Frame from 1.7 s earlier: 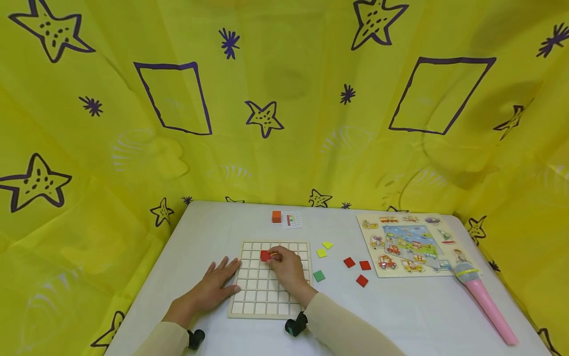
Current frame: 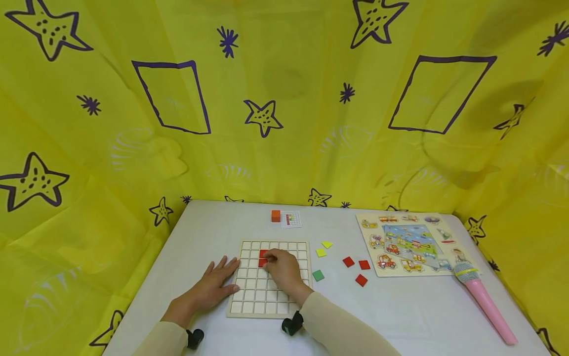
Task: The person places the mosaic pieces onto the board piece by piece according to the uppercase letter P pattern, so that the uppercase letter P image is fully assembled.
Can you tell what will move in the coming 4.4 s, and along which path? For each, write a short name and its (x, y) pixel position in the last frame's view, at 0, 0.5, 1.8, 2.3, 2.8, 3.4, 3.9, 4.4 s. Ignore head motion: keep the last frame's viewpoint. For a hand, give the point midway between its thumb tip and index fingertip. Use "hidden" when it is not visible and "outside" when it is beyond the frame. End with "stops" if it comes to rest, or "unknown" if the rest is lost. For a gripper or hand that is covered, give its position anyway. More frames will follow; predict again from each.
red square mosaic tile: (361, 280) (361, 280) (360, 279) (357, 281) (357, 282) (357, 273) (352, 266) (341, 262)
right hand: (267, 263) (271, 255) (363, 274) (361, 282) (362, 283) (362, 276) (358, 268) (347, 264)

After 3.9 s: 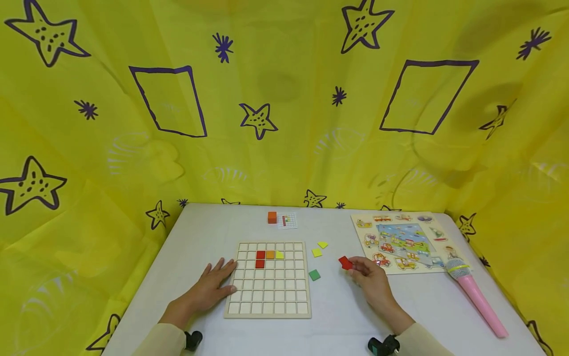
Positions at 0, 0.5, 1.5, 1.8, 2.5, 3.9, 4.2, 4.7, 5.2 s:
red square mosaic tile: (347, 265) (337, 261) (296, 257) (280, 259) (264, 263) (260, 272) stops
right hand: (353, 267) (343, 263) (302, 260) (286, 261) (269, 267) (265, 274) (265, 272) (269, 266) (308, 251)

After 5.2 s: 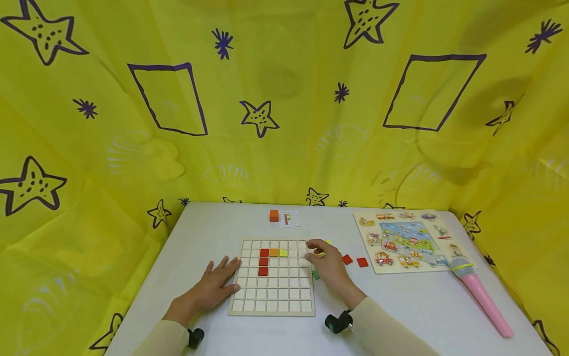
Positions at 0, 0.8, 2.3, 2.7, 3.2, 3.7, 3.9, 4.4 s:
red square mosaic tile: (347, 259) (344, 263) (341, 262) (337, 259) (322, 256) (295, 258) (283, 261) (266, 273)
right hand: (310, 250) (350, 264) (349, 265) (345, 261) (329, 259) (302, 261) (289, 264) (272, 276)

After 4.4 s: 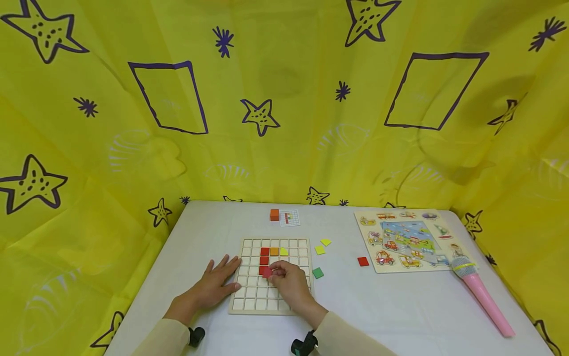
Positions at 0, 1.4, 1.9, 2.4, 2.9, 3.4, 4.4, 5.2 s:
red square mosaic tile: (363, 261) (363, 261) (363, 261) (363, 261) (359, 262) (354, 263) (347, 269) (352, 256)
right hand: (273, 275) (268, 282) (275, 271) (319, 254) (365, 255) (363, 262) (354, 271) (360, 259)

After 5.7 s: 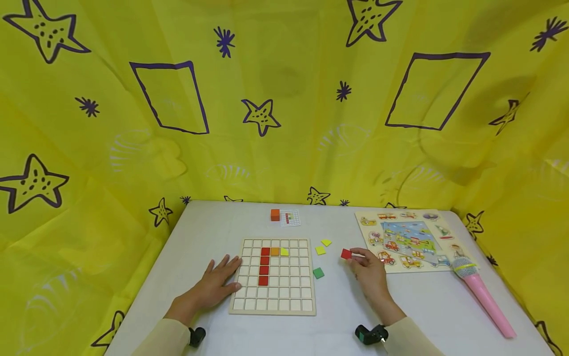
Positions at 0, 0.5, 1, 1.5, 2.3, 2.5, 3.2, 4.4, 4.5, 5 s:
red square mosaic tile: (346, 254) (334, 253) (320, 256) (291, 267) (264, 290) stops
right hand: (354, 257) (341, 255) (326, 258) (297, 270) (269, 293) (268, 294) (267, 291) (297, 261) (302, 258) (319, 252)

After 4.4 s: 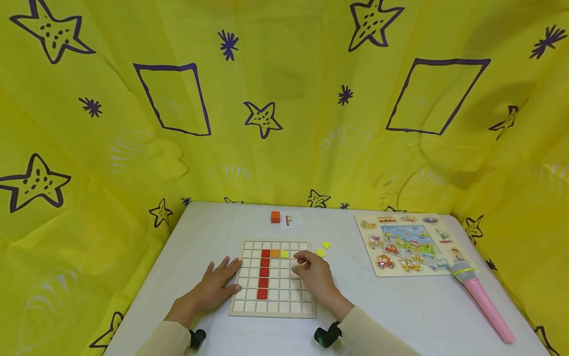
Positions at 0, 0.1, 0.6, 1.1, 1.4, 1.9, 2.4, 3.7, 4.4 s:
green square mosaic tile: (319, 276) (319, 276) (319, 276) (319, 276) (318, 276) (320, 274) (321, 263) (299, 257) (281, 261)
right hand: (298, 264) (302, 260) (319, 254) (326, 272) (325, 275) (325, 275) (328, 264) (306, 259) (287, 263)

